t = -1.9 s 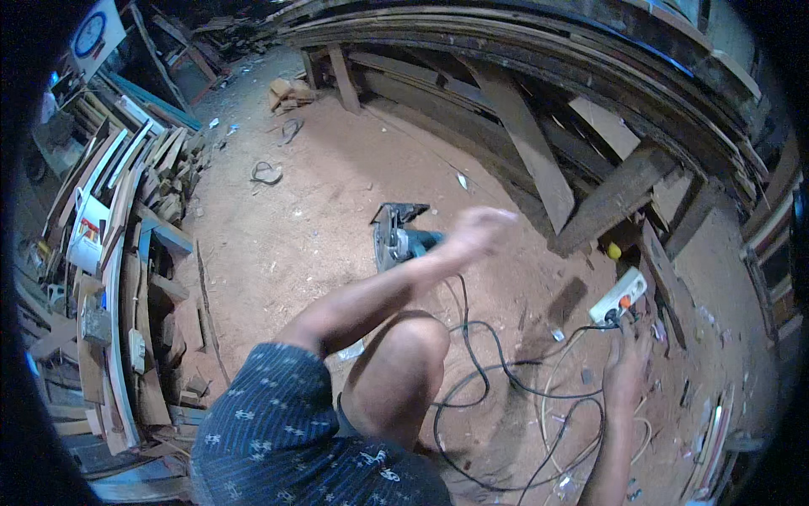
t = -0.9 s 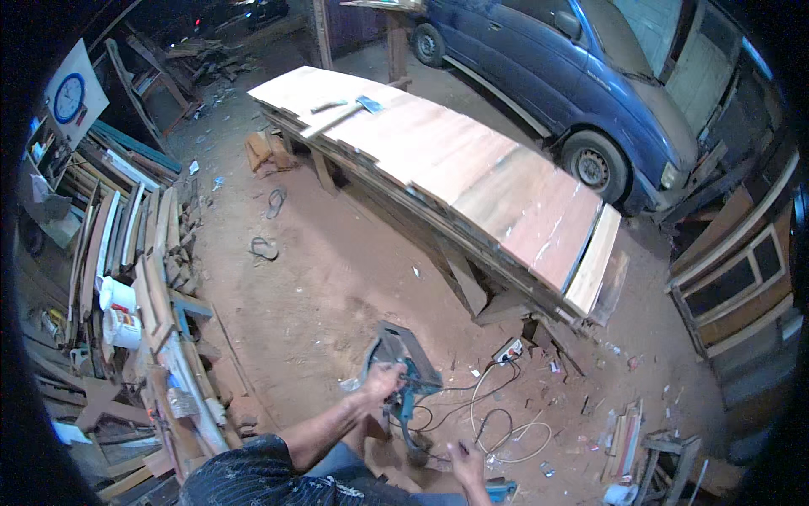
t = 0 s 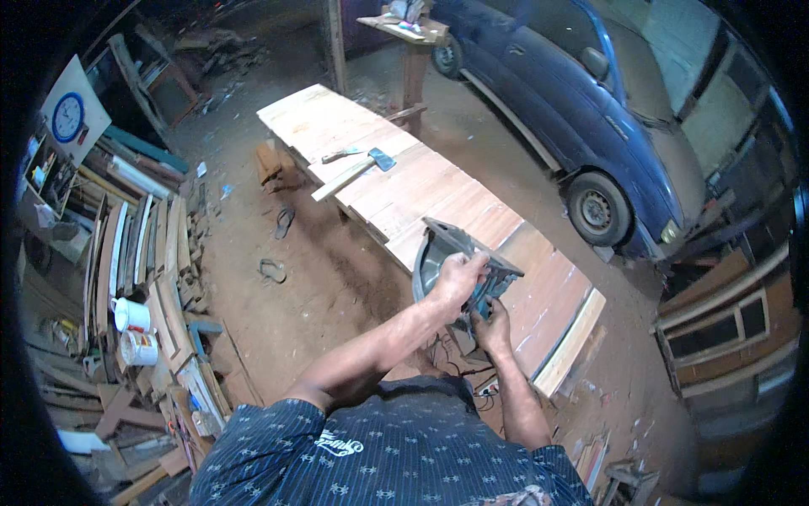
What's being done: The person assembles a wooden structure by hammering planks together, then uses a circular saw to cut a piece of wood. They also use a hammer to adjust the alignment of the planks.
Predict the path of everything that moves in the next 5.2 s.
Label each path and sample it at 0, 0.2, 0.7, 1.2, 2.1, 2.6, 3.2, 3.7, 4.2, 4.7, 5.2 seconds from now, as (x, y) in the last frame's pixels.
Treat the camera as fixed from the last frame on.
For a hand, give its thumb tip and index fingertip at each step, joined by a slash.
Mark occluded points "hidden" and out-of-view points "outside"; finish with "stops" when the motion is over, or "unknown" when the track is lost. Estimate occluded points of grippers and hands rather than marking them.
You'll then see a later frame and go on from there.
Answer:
teal circular saw: (465, 271) (484, 236) (479, 232) (482, 229) (480, 234) (479, 234) (472, 237) (490, 257) (451, 268) (421, 295) (417, 290)
left hand: (485, 255)/(486, 269) (485, 216)/(490, 230) (480, 216)/(482, 229) (487, 202)/(486, 229) (477, 203)/(487, 237) (479, 220)/(489, 237) (355, 147)/(384, 141) (194, 147)/(218, 120) (374, 268)/(376, 272) (390, 286)/(387, 294) (387, 282)/(384, 289)
right hand: (474, 314)/(483, 299) (486, 272)/(494, 261) (489, 264)/(496, 256) (486, 250)/(483, 269) (480, 266)/(492, 259) (481, 263)/(493, 261) (488, 270)/(475, 281) (491, 294)/(486, 286) (470, 270)/(472, 269) (427, 312)/(432, 301) (419, 302)/(422, 294)

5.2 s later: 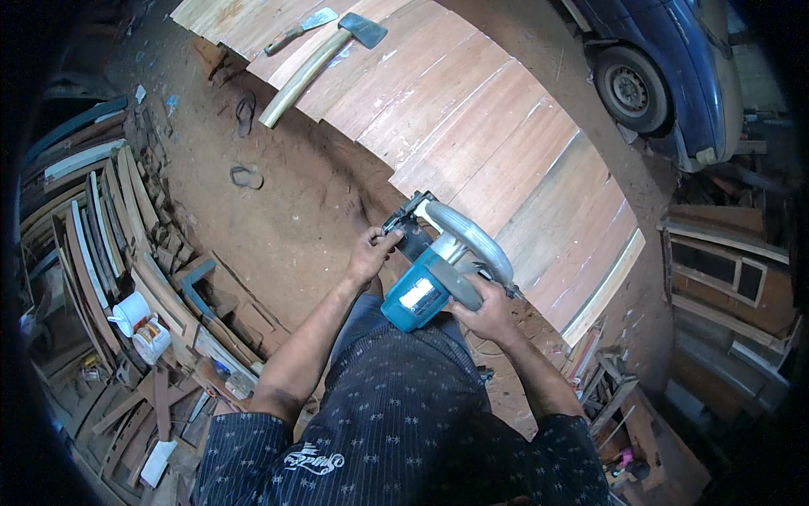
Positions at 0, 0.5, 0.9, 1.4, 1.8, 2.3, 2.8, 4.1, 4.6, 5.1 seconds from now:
teal circular saw: (445, 259) (442, 256) (436, 250) (425, 240) (414, 233) (400, 225) (416, 224) (549, 220) (554, 229) (552, 228)
hatchet with wooden handle: (319, 61) (319, 61) (319, 61) (319, 61) (319, 61) (319, 61) (319, 61) (316, 62) (305, 5) outside
left hand: (399, 235)/(395, 238) (396, 231)/(392, 236) (390, 226)/(387, 232) (379, 218)/(376, 225) (368, 209)/(365, 216) (347, 196)/(345, 203) (334, 201)/(345, 201) (272, 117)/(277, 118) outside (288, 43)/(285, 37)
right hand: (454, 301)/(456, 283) (446, 299)/(451, 279) (438, 295)/(444, 274) (427, 287)/(431, 261) (413, 280)/(418, 253) (388, 266)/(396, 232) (422, 288)/(434, 248) (515, 263)/(519, 262) (521, 274)/(526, 275) (517, 274)/(524, 276)

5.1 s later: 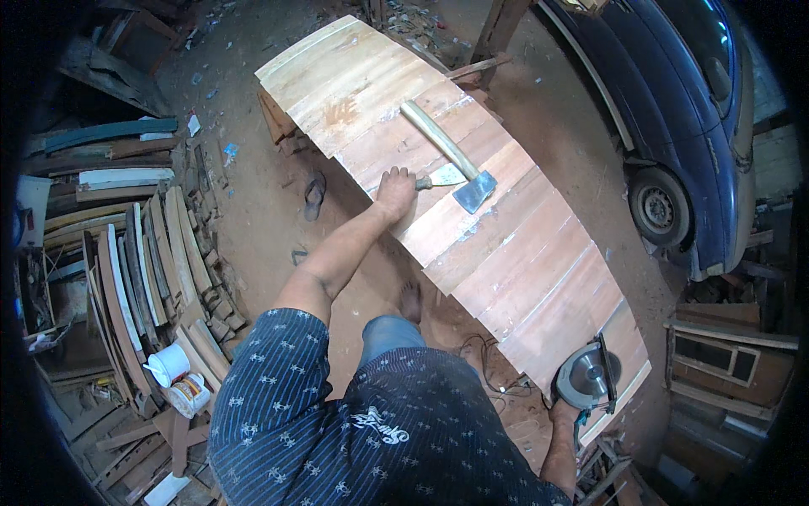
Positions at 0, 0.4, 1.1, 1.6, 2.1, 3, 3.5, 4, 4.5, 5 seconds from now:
teal circular saw: (589, 377) (587, 381) (583, 380) (557, 298) (494, 269) hidden hidden hidden (388, 330) (388, 330)
hatchet with wooden handle: (450, 152) (450, 152) (427, 213) (325, 374) (312, 451) (225, 411) (232, 420) stops
metal putty knife: (431, 180) (424, 129) (433, 202) (315, 355) (308, 453) (225, 414) (227, 421) stops
left hand: (416, 192)/(412, 182) (406, 148)/(400, 134) (417, 226)/(406, 216) (338, 371)/(337, 370) (311, 445)/(317, 442) (225, 407)/(230, 410) (237, 425)/(241, 426) (263, 429)/(267, 429) (267, 412)/(273, 408) (233, 374)/(238, 373)
right hand: (558, 404)/(562, 405) (556, 403)/(561, 405) (563, 382)/(570, 381) (540, 290)/(550, 281) (499, 273)/(509, 263) (312, 298)/(321, 287) (282, 289)/(290, 290) (304, 327)/(308, 324) (346, 325)/(354, 331) (312, 252)/(317, 258)

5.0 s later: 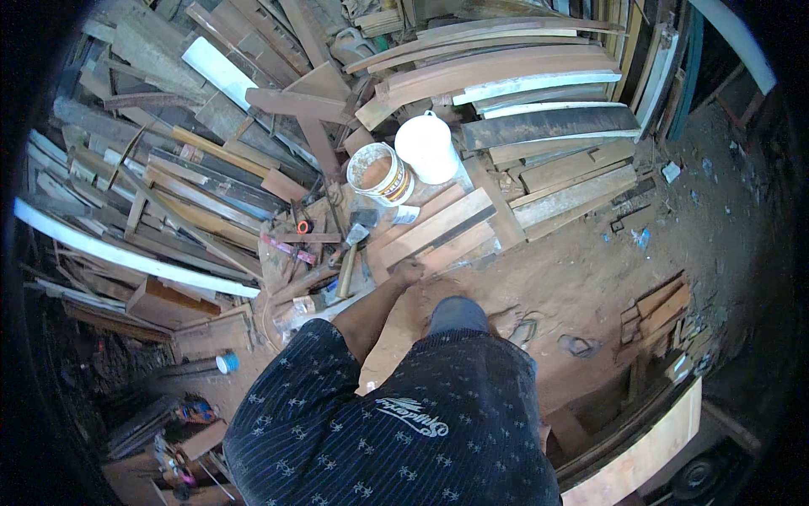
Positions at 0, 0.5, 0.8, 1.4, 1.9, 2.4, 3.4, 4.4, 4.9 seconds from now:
pink patterned strip: (291, 249) (291, 249) (291, 249) (291, 249) (288, 248) (294, 266) (399, 279) (439, 211) hidden
left hand: (419, 267)/(420, 269) (462, 261)/(449, 244) (459, 244)/(445, 213) (386, 258)/(373, 254) (323, 255)/(319, 260) (303, 286)/(310, 292) (318, 307)/(341, 316) (508, 262)/(498, 261) (705, 243)/(701, 252)
right hand: (544, 414)/(536, 410) (631, 393)/(624, 392) (634, 386)/(629, 386) (603, 384)/(601, 385) (523, 451)/(525, 452) (485, 422)/(488, 420) (402, 274)/(397, 268) (535, 383)/(531, 381) (706, 253)/(698, 254)

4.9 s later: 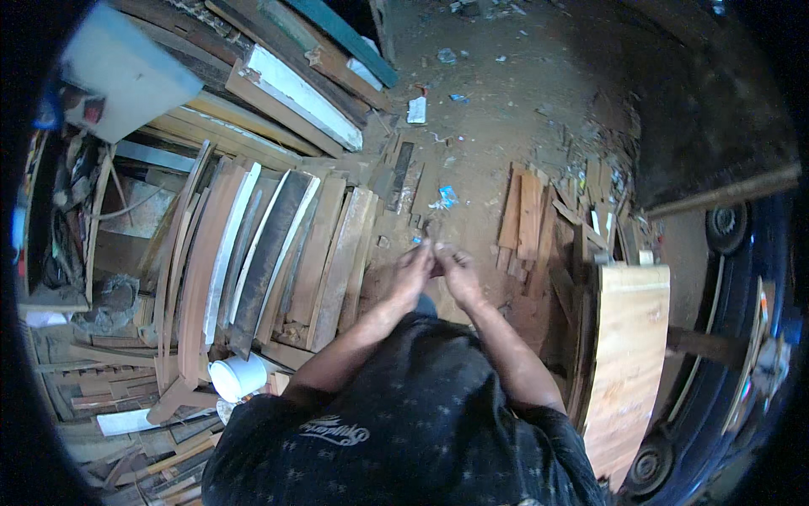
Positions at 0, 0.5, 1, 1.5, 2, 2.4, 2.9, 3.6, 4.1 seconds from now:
left hand: (423, 244)/(437, 245) (496, 77)/(509, 88) (517, 2)/(525, 7) outside outside outside outside outside outside
right hand: (437, 247)/(431, 257) (506, 70)/(495, 76) outside/(526, 9) outside outside outside outside outside outside

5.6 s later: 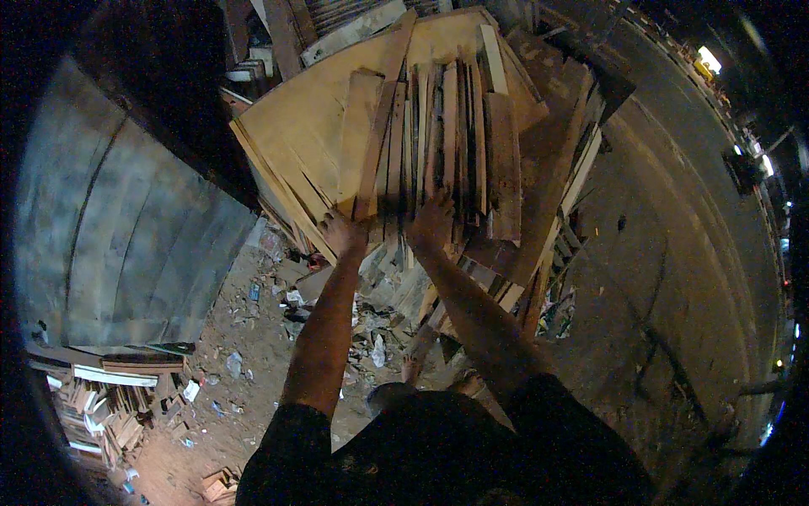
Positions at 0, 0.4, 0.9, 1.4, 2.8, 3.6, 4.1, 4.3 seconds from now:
long narrow brown wood strip: (382, 120) (396, 102) (385, 119) (389, 116) (361, 117) (365, 124) (351, 116) (370, 122)
pale flat board: (358, 142) (367, 131) (354, 143) (353, 144) (348, 152) (350, 156) (340, 167) (360, 202)
light narrow wood slat: (407, 171) (407, 171) (407, 171) (407, 171) (409, 153) (413, 174) (406, 165) (414, 179)
brown wooden board: (450, 137) (448, 128) (498, 141) (513, 148) (510, 166) stops
left hand: (366, 214)/(332, 204) (370, 207)/(349, 200) (380, 221)/(363, 212) (387, 212)/(358, 200) (357, 213)/(346, 208) (372, 212)/(361, 209) (368, 216)/(361, 196) (381, 208)/(366, 191)
right hand: (417, 214)/(436, 190) (412, 204)/(434, 184) (517, 207)/(543, 188) (508, 200)/(530, 180) (400, 208)/(417, 199) (414, 250)/(427, 235) (435, 250)/(420, 262) (452, 268)/(436, 285)

